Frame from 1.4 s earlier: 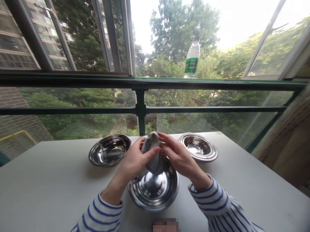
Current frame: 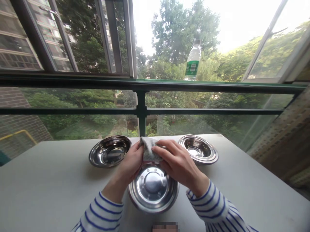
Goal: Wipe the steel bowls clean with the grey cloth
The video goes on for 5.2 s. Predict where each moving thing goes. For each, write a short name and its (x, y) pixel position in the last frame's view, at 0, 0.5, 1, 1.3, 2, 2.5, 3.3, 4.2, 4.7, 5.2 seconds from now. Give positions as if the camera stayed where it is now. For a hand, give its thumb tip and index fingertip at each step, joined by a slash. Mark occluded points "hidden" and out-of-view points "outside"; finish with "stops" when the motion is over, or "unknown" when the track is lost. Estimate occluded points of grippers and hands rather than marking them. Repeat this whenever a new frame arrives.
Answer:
grey cloth: (150, 150) (152, 147) (155, 148) (158, 153) (167, 155) (167, 162) (144, 174) (153, 192) (147, 194) (140, 186)
steel bowl: (154, 186) (154, 186) (154, 186) (154, 186) (154, 186) (154, 181) (160, 180) (156, 174) stops
left hand: (150, 142)/(154, 141) (150, 143)/(150, 136) (149, 143)/(152, 138) (154, 146)/(155, 139) (155, 155)/(154, 149) (137, 175)/(140, 176) (141, 180)/(140, 168) (138, 177)/(136, 165) (137, 176)/(140, 165) unknown
right hand: (161, 157)/(152, 150) (160, 148)/(160, 136) (165, 142)/(164, 135) (163, 143)/(162, 135) (174, 150)/(171, 144) (182, 176)/(170, 166) (150, 185)/(143, 176) (158, 211)/(148, 204) (148, 210)/(139, 203) (140, 199)/(136, 196)

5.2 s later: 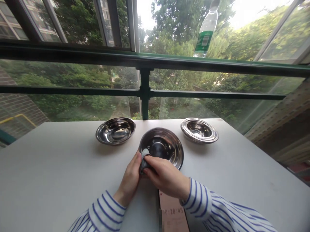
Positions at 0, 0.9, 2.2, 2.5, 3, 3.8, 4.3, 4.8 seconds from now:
grey cloth: (144, 161) (153, 169) (150, 147) (164, 156) (157, 148) (152, 143) (159, 133) (154, 133)
steel bowl: (159, 152) (158, 153) (159, 156) (159, 158) (160, 158) (164, 155) (165, 159) (164, 159)
right hand: (145, 171)/(142, 169) (159, 184)/(149, 177) (150, 162)/(145, 153) (166, 166)/(165, 164) (157, 156)/(155, 155) (151, 140)/(149, 136) (161, 139)/(156, 139) (156, 142)/(151, 140)

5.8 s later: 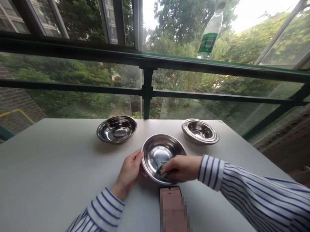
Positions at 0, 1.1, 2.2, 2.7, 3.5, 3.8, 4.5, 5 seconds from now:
grey cloth: (162, 171) (157, 173) (165, 150) (157, 154) (143, 150) (146, 160) (145, 163) (153, 171)
steel bowl: (164, 159) (164, 160) (163, 158) (161, 156) (162, 158) (162, 154) stops
left hand: (146, 153)/(149, 150) (147, 155)/(150, 154) (146, 155)/(150, 153) (145, 154)/(148, 151) (144, 154)/(147, 152) (139, 148)/(149, 150) (139, 149)/(145, 152) (145, 154)/(147, 152)
right hand: (169, 175)/(163, 176) (163, 178)/(156, 179) (163, 157)/(163, 154) (155, 156)/(152, 153) (142, 148)/(139, 146) (143, 158)/(138, 155) (145, 169)/(141, 163) (153, 177)/(147, 172)

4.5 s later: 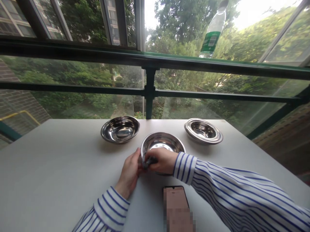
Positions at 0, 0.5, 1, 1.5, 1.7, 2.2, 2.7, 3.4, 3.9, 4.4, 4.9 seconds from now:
grey cloth: (148, 163) (156, 171) (161, 167) (177, 156) (176, 146) (147, 151) (165, 158) (166, 162) (189, 153) (195, 169) (201, 177)
steel bowl: (163, 152) (164, 154) (161, 155) (160, 156) (162, 157) (159, 155) (160, 154) (159, 152) (159, 146) stops
left hand: (143, 149)/(147, 151) (148, 154)/(150, 152) (145, 154)/(147, 152) (143, 155)/(145, 153) (144, 155)/(147, 153) (144, 153)/(146, 150) (144, 153)/(146, 150) (144, 152)/(146, 148) (140, 150)/(141, 144) stops
right hand: (148, 169)/(144, 163) (156, 177)/(151, 171) (167, 180)/(161, 178) (178, 172)/(171, 169) (180, 155)/(174, 154) (146, 154)/(141, 150) (158, 157)/(157, 154) (169, 160)/(166, 162) (191, 162)/(184, 161) (196, 183)/(188, 179) (195, 164)/(191, 160)

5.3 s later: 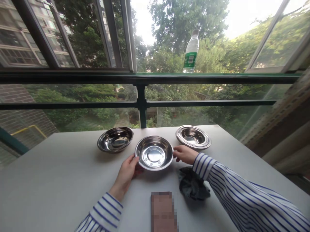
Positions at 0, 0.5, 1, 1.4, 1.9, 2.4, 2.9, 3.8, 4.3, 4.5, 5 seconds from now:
steel bowl: (154, 153) (161, 151) (163, 153) (163, 153) (163, 153) (163, 153) (163, 153) (163, 153) (163, 153) (163, 153) hidden
stack of steel bowls: (193, 137) (193, 137) (193, 137) (193, 137) (190, 138) (193, 132) (183, 130) (165, 146) (165, 147) stops
left hand: (140, 157)/(142, 153) (148, 155)/(149, 152) (142, 147)/(137, 142) (168, 134)/(169, 136) (174, 133)/(171, 131) unknown
right hand: (169, 154)/(169, 154) (179, 151)/(176, 154) (199, 139)/(194, 139) (206, 135)/(205, 134) (198, 138)/(198, 141) (205, 131)/(205, 138) (196, 129)/(195, 136) (180, 141)/(184, 148) (181, 144)/(185, 150) (181, 144)/(185, 151) (180, 146)/(182, 152)

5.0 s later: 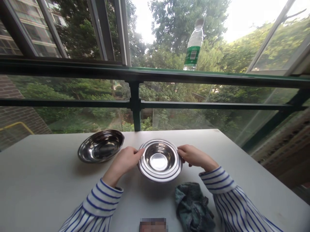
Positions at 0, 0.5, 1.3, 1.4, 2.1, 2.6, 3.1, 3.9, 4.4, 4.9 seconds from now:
stack of steel bowls: (159, 159) (159, 158) (183, 147) (184, 147) (188, 146) stops
left hand: (146, 149)/(139, 163) (147, 149)/(142, 162) (167, 146)/(167, 152) (169, 147)/(169, 150) (167, 148)/(165, 146) (148, 160)/(150, 163) (119, 162)/(121, 166) (95, 146)/(94, 143) (93, 147)/(97, 151) (93, 145)/(97, 145)
right hand: (177, 153)/(179, 160) (181, 155)/(176, 153) (199, 147)/(194, 143) (199, 146)/(195, 143) (207, 143)/(203, 142) (200, 146)/(195, 144) (175, 148)/(172, 148) (133, 139)/(135, 136) (132, 138)/(134, 135) unknown

